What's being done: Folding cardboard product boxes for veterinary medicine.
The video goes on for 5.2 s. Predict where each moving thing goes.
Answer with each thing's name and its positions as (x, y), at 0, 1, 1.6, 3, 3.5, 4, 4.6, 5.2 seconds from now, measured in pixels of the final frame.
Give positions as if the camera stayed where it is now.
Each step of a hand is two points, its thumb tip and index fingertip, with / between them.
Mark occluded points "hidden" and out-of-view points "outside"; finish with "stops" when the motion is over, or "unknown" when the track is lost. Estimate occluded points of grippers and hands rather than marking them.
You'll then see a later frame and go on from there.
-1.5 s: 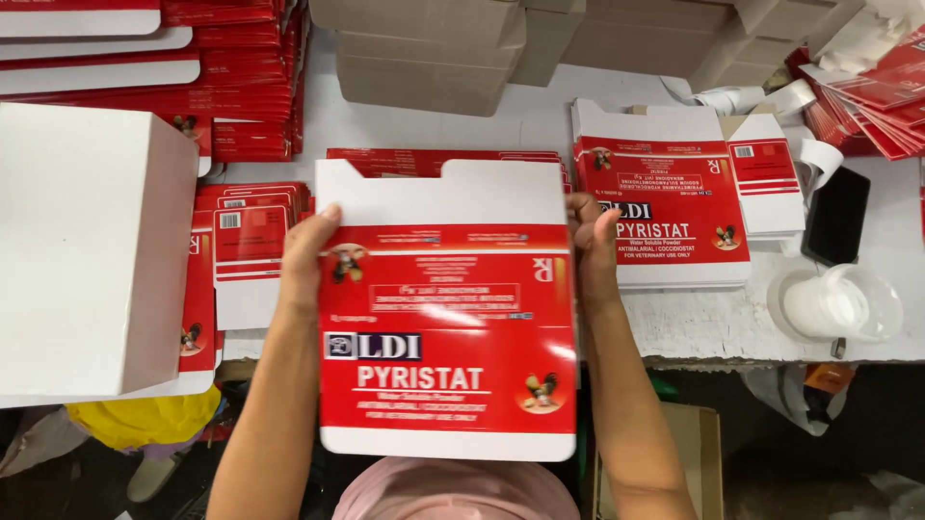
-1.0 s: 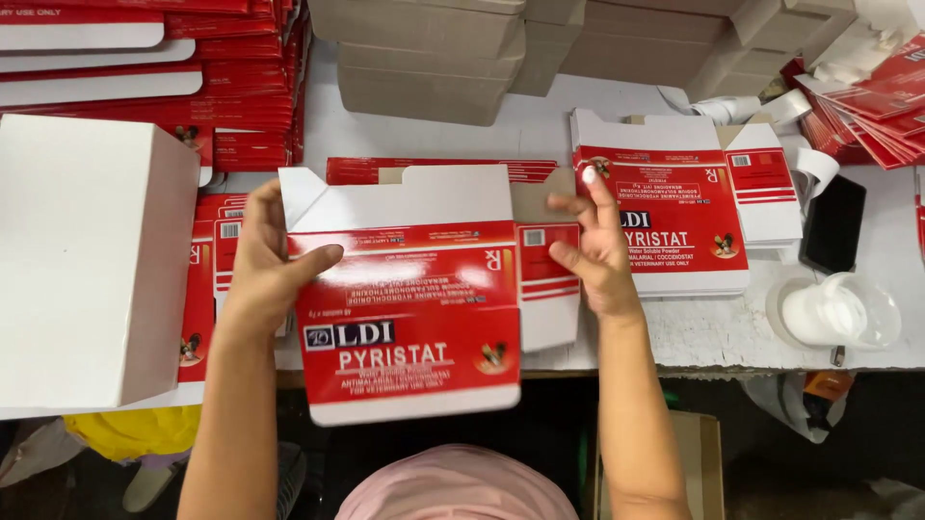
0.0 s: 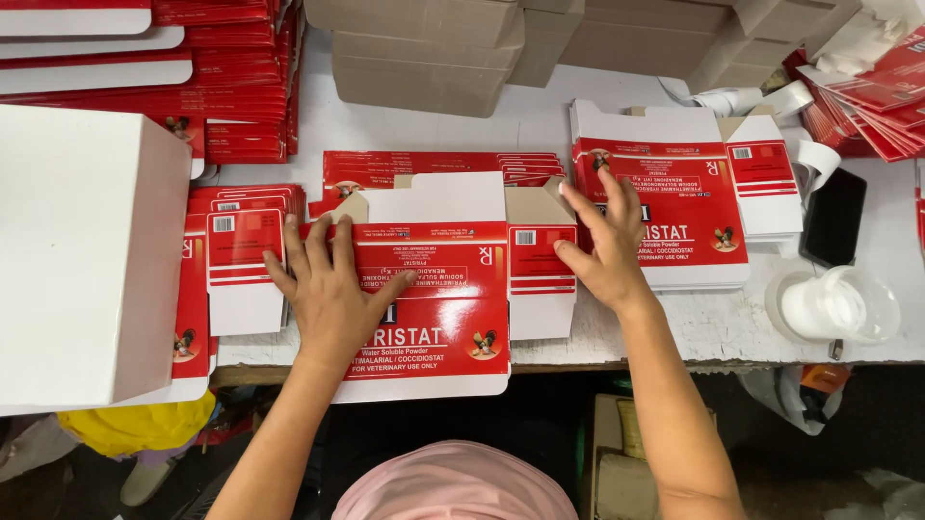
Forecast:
red Pyristat carton: (437, 286) (431, 289) (399, 298) (441, 304) (429, 315) (423, 299) stops
left hand: (414, 279)/(339, 225) (405, 282)/(325, 227) (352, 252)/(311, 220) (431, 272)/(346, 191) (398, 244)/(358, 218) (444, 266)/(467, 230) (477, 284)/(472, 232) (474, 285)/(470, 235)
right hand: (554, 250)/(564, 193) (382, 237)/(357, 201) (529, 213)/(589, 145) (615, 220)/(663, 179) (540, 225)/(558, 180) (630, 151)/(694, 102) (750, 159)/(852, 94) (748, 155)/(843, 99)

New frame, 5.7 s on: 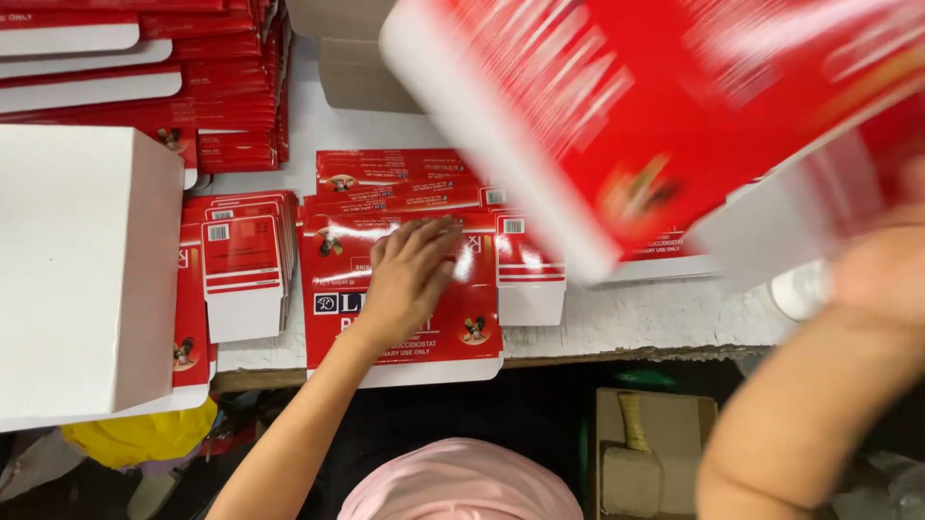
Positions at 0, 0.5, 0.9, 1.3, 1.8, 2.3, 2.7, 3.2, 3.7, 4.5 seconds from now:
red Pyristat carton: (568, 227) (410, 282) (456, 301) (449, 265) (444, 267) (452, 264) (448, 267) (459, 259) (440, 271) (453, 263)
left hand: (450, 270)/(448, 237) (279, 228)/(311, 224) (324, 200)/(340, 200) (374, 241)/(332, 180) (411, 272)/(350, 196) (412, 271)/(352, 196) (413, 271)/(353, 197) (414, 269)/(340, 195) (417, 271)/(346, 207) (425, 280)/(345, 212)

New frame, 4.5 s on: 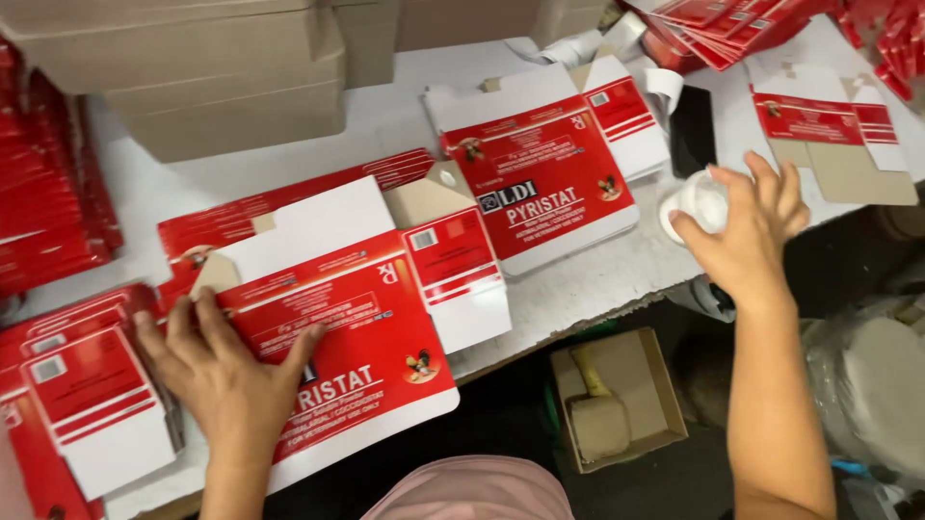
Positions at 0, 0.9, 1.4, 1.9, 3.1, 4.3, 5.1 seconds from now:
red Pyristat carton: (340, 318) (339, 318) (345, 316) (337, 323) (349, 345) (328, 364) (330, 363)
left hand: (323, 337)/(201, 297) (316, 335)/(197, 296) (313, 330)/(186, 302) (311, 331)/(187, 301) (214, 311)/(185, 262) (323, 328)/(204, 283) (326, 325)/(216, 266)
right hand: (667, 222)/(708, 173) (717, 237)/(718, 210) (349, 286)/(314, 255) (281, 281)/(243, 274) (437, 212)/(505, 120) (394, 309)/(377, 284) (423, 238)/(449, 172)

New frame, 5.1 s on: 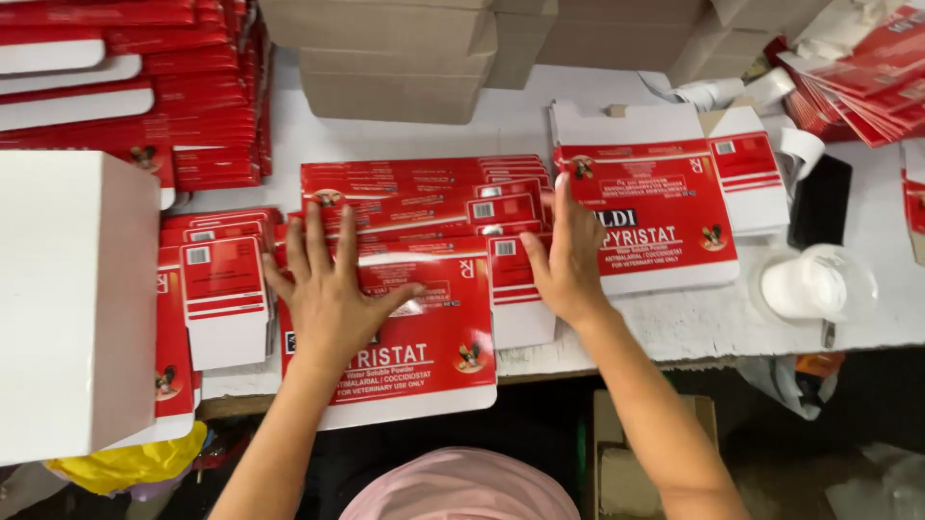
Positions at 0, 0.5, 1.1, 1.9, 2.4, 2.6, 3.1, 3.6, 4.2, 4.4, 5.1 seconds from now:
red Pyristat carton: (412, 325) (407, 324) (407, 382) hidden hidden hidden hidden hidden hidden hidden hidden
red Pyristat carton: (661, 195) (653, 202) (523, 175) (438, 354) (427, 305) (432, 308) (433, 303) (431, 305) (454, 321) (440, 332) (424, 331)
left hand: (417, 289)/(346, 209) (419, 296)/(440, 252) (393, 279)/(396, 275) (304, 264)/(315, 284) (402, 303)/(332, 245) (405, 304)/(328, 250) (404, 301)/(319, 256) (401, 301)/(320, 253) (348, 266)/(350, 221) (357, 258)/(363, 239) (429, 288)/(346, 220)
right hand: (526, 235)/(573, 177) (709, 163)/(790, 106) (755, 218)/(879, 147) (603, 235)/(556, 205) (543, 250)/(575, 190) (544, 252)/(564, 201) (396, 290)/(369, 241) (406, 264)/(374, 231) (586, 226)/(654, 156) (556, 233)/(610, 179) (495, 282)/(488, 257)

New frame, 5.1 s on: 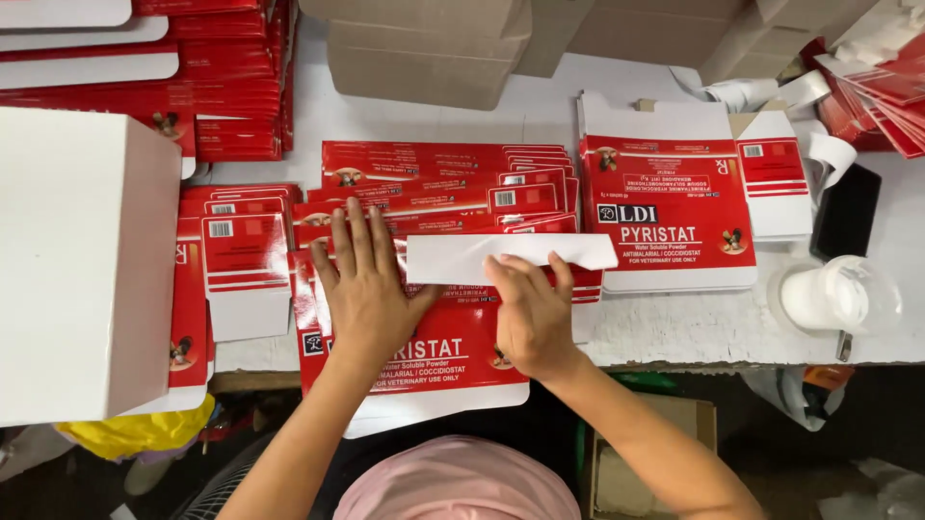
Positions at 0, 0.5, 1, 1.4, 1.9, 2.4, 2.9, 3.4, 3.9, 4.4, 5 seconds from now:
red Pyristat carton: (441, 329) (447, 349) (435, 334) (434, 316) (442, 320) hidden hidden hidden hidden hidden hidden
red Pyristat carton: (682, 195) (682, 195) (682, 195) (663, 200) (776, 118) (426, 287) (476, 328) (461, 301) (457, 297) (461, 290) (463, 292)
left hand: (443, 285)/(364, 213) (442, 291)/(381, 224) (452, 289)/(382, 202) (452, 278)/(464, 230) (476, 293)/(481, 250) (303, 255)/(323, 244) (347, 240)/(347, 270) (411, 288)/(350, 218) (418, 297)/(354, 216) stops
right hand: (515, 284)/(513, 259) (615, 252)/(638, 189) (588, 224)/(648, 176) (716, 178)/(823, 130) (845, 191)/outside (572, 253)/(622, 177) (626, 232)/(592, 192) (591, 259)/(647, 183) (804, 311)/outside (779, 290)/(819, 284) (789, 313)/(831, 291)

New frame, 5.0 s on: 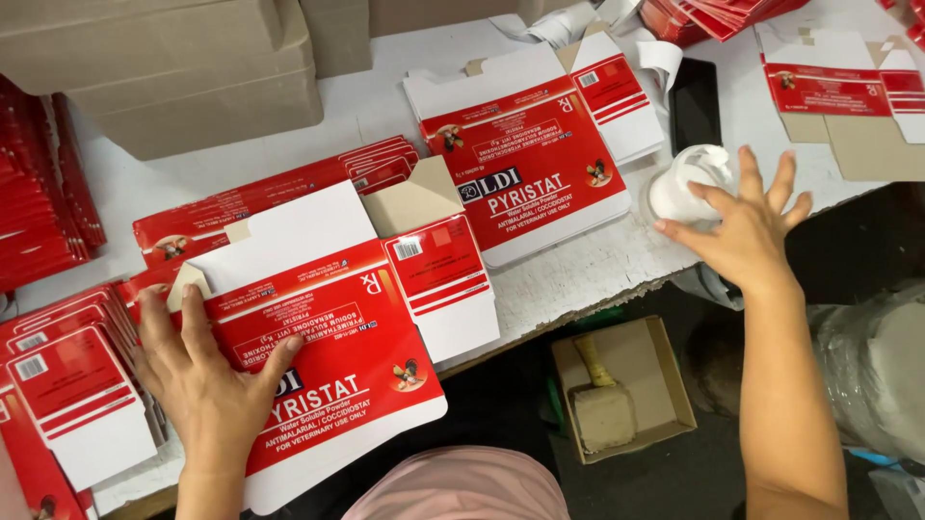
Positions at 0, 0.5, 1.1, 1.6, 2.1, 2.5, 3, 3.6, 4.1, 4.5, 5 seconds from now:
red Pyristat carton: (328, 329) (330, 330) (330, 332) (314, 344) (268, 367) (327, 380) (295, 376) (318, 382) (324, 376) (308, 373) (312, 372)
left hand: (296, 342)/(187, 289) (300, 342)/(180, 292) (301, 340)/(189, 300) (291, 342)/(175, 311) (194, 369)/(139, 344) (206, 331)/(208, 312) (304, 329)/(189, 293) (289, 335)/(171, 293) (320, 331)/(199, 263) (325, 336)/(328, 285) (359, 326)/(335, 282)
right hand: (667, 228)/(697, 194) (527, 246)/(532, 194) (428, 241)/(441, 193) (229, 333)/(190, 296) (395, 239)/(409, 171) (435, 229)/(456, 147) (327, 247)/(295, 211) (462, 231)/(478, 154) (438, 191)/(469, 122) (565, 110)/(644, 32) (567, 113)/(637, 24)

